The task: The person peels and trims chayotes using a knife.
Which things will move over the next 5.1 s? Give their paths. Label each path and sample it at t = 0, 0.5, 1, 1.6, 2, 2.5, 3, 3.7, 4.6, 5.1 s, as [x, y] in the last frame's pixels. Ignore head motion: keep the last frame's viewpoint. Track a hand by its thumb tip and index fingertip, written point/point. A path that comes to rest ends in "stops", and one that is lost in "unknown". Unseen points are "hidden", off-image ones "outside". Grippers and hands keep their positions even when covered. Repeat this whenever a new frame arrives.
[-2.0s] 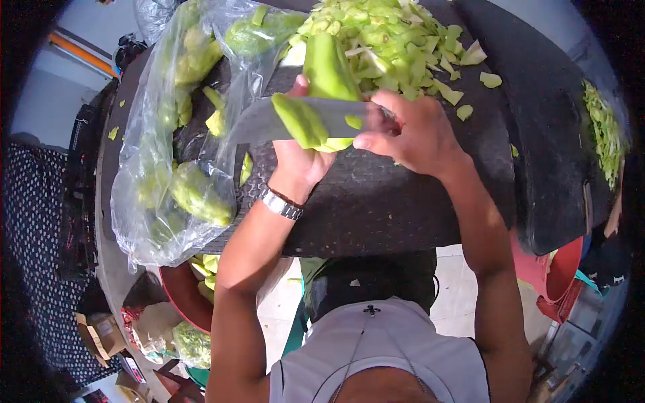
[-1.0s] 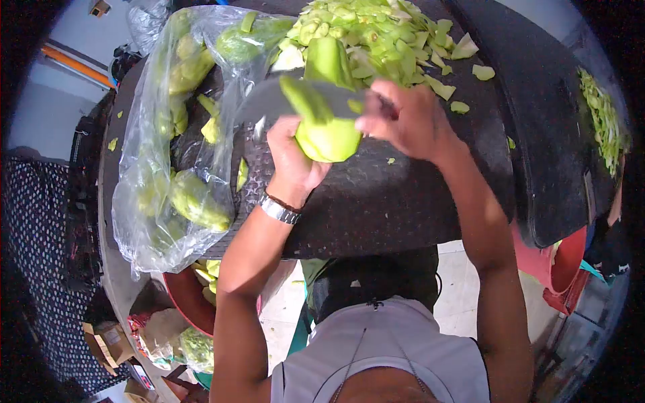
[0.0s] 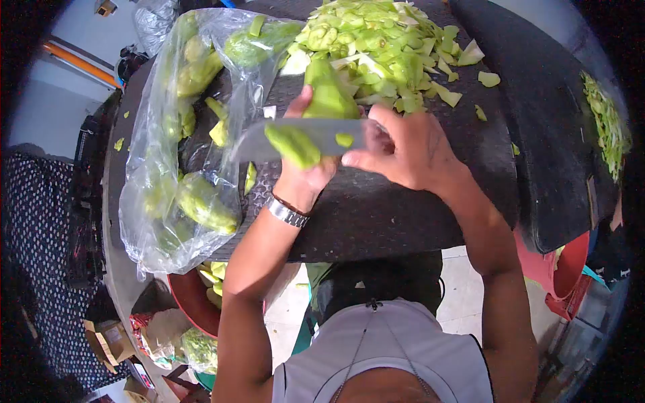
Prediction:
green chayote: [326, 103] [323, 102] [324, 103] [334, 114] [334, 109] [322, 102] [338, 109] [316, 92] [345, 113] [317, 101]
kitchen knife: [322, 138] [320, 151] [342, 111] [354, 88] [366, 72] [401, 46] [353, 64] [327, 115] [382, 70] [356, 67]
left hand: [298, 91]/[334, 87] [297, 92]/[331, 89] [285, 93]/[323, 83] [300, 96]/[339, 88] [298, 86]/[349, 79] [285, 83]/[336, 76] [331, 101]/[345, 90] [291, 85]/[321, 79] [363, 134]/[348, 88] [298, 83]/[322, 78]
right hand: [355, 151]/[383, 136] [344, 167]/[365, 132] [361, 141]/[395, 121] [376, 112]/[400, 107] [386, 92]/[409, 87] [409, 70]/[437, 84] [365, 106]/[400, 112] [363, 132]/[387, 122] [408, 86]/[432, 81] [380, 95]/[382, 121]

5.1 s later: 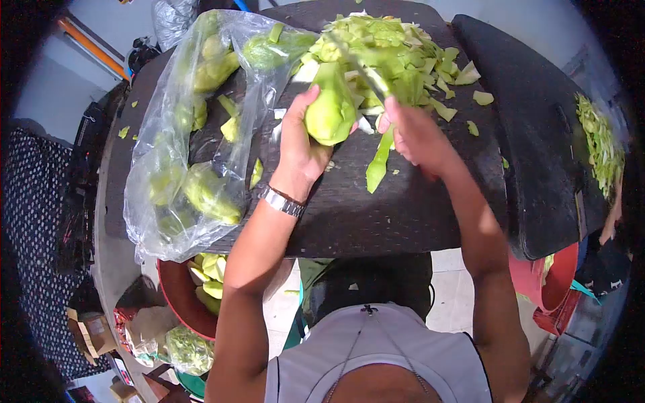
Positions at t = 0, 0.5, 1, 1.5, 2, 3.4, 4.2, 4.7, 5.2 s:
green chayote: [330, 106] [334, 100] [334, 106] [339, 110] [334, 106] [333, 100] [340, 106] [348, 120] [340, 111]
kitchen knife: [367, 79] [327, 130] [377, 75] [352, 111] [378, 68] [326, 128] [348, 102] [355, 91] [377, 64]
left hand: [315, 87]/[335, 86] [310, 88]/[338, 86] [309, 84]/[339, 85] [312, 96]/[337, 92] [306, 88]/[339, 87] [309, 89]/[337, 89] [312, 95]/[344, 92] [314, 94]/[357, 94] [317, 88]/[346, 91]
right hand: [386, 104]/[385, 128] [354, 153]/[382, 136] [389, 105]/[408, 108] [372, 135]/[398, 124] [395, 94]/[405, 115] [358, 147]/[382, 137] [372, 126]/[394, 119] [376, 116]/[400, 111] [394, 97]/[409, 112]

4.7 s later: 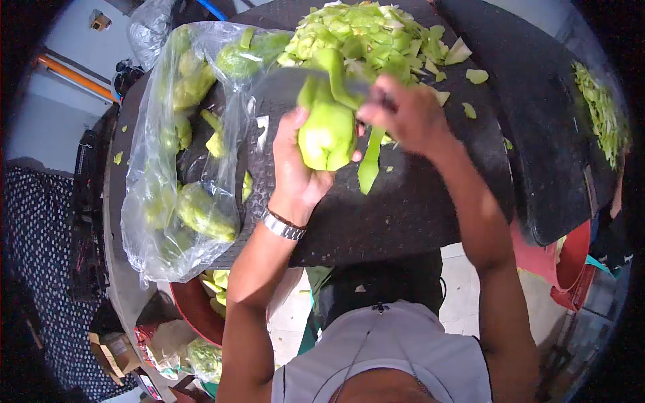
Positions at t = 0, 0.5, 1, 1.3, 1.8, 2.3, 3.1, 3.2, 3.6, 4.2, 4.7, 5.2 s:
green chayote: [326, 123] [318, 114] [305, 110] [306, 109] [308, 104] [319, 119] [328, 125] [329, 126] [337, 121] [332, 119] [310, 117] [296, 108]
kitchen knife: [333, 89] [353, 55] [297, 156] [306, 146] [309, 118] [332, 101] [336, 97] [339, 97] [365, 40] [375, 38] [301, 163] [309, 147]
left hand: [285, 102]/[333, 93] [289, 93]/[323, 90] [274, 99]/[315, 93] [275, 98]/[311, 93] [268, 101]/[308, 86] [284, 108]/[323, 91] [290, 109]/[333, 98] [290, 106]/[338, 96] [303, 111]/[345, 95] [311, 107]/[338, 97] [285, 100]/[314, 96] [268, 96]/[300, 87]
right hand: [357, 113]/[385, 103] [375, 90]/[395, 102] [329, 174]/[352, 142] [339, 162]/[363, 136] [340, 144]/[369, 131] [358, 121]/[387, 110] [362, 123]/[385, 108] [365, 116]/[388, 104] [385, 76]/[401, 86] [398, 70]/[410, 88] [335, 176]/[356, 144] [343, 159]/[368, 138]

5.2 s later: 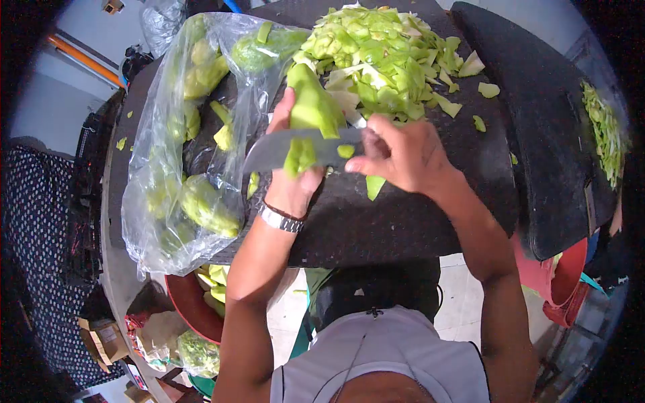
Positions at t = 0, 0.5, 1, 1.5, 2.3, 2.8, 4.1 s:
green chayote: [313, 107] [321, 112] [339, 116] [340, 124] [326, 112] [325, 115] [333, 119]
kitchen knife: [322, 147] [347, 111] [330, 120] [359, 89] [313, 160] [311, 166] [348, 94]
left hand: [286, 92]/[318, 86] [285, 94]/[323, 79] [296, 108]/[339, 97] [301, 95]/[353, 91] [300, 98]/[334, 91] [303, 99]/[337, 95] [305, 100]/[337, 94]
right hand: [357, 162]/[383, 143] [368, 139]/[394, 130] [364, 135]/[392, 124] [384, 109]/[407, 104] [345, 179]/[364, 144] [338, 188]/[371, 154] [368, 125]/[395, 124]

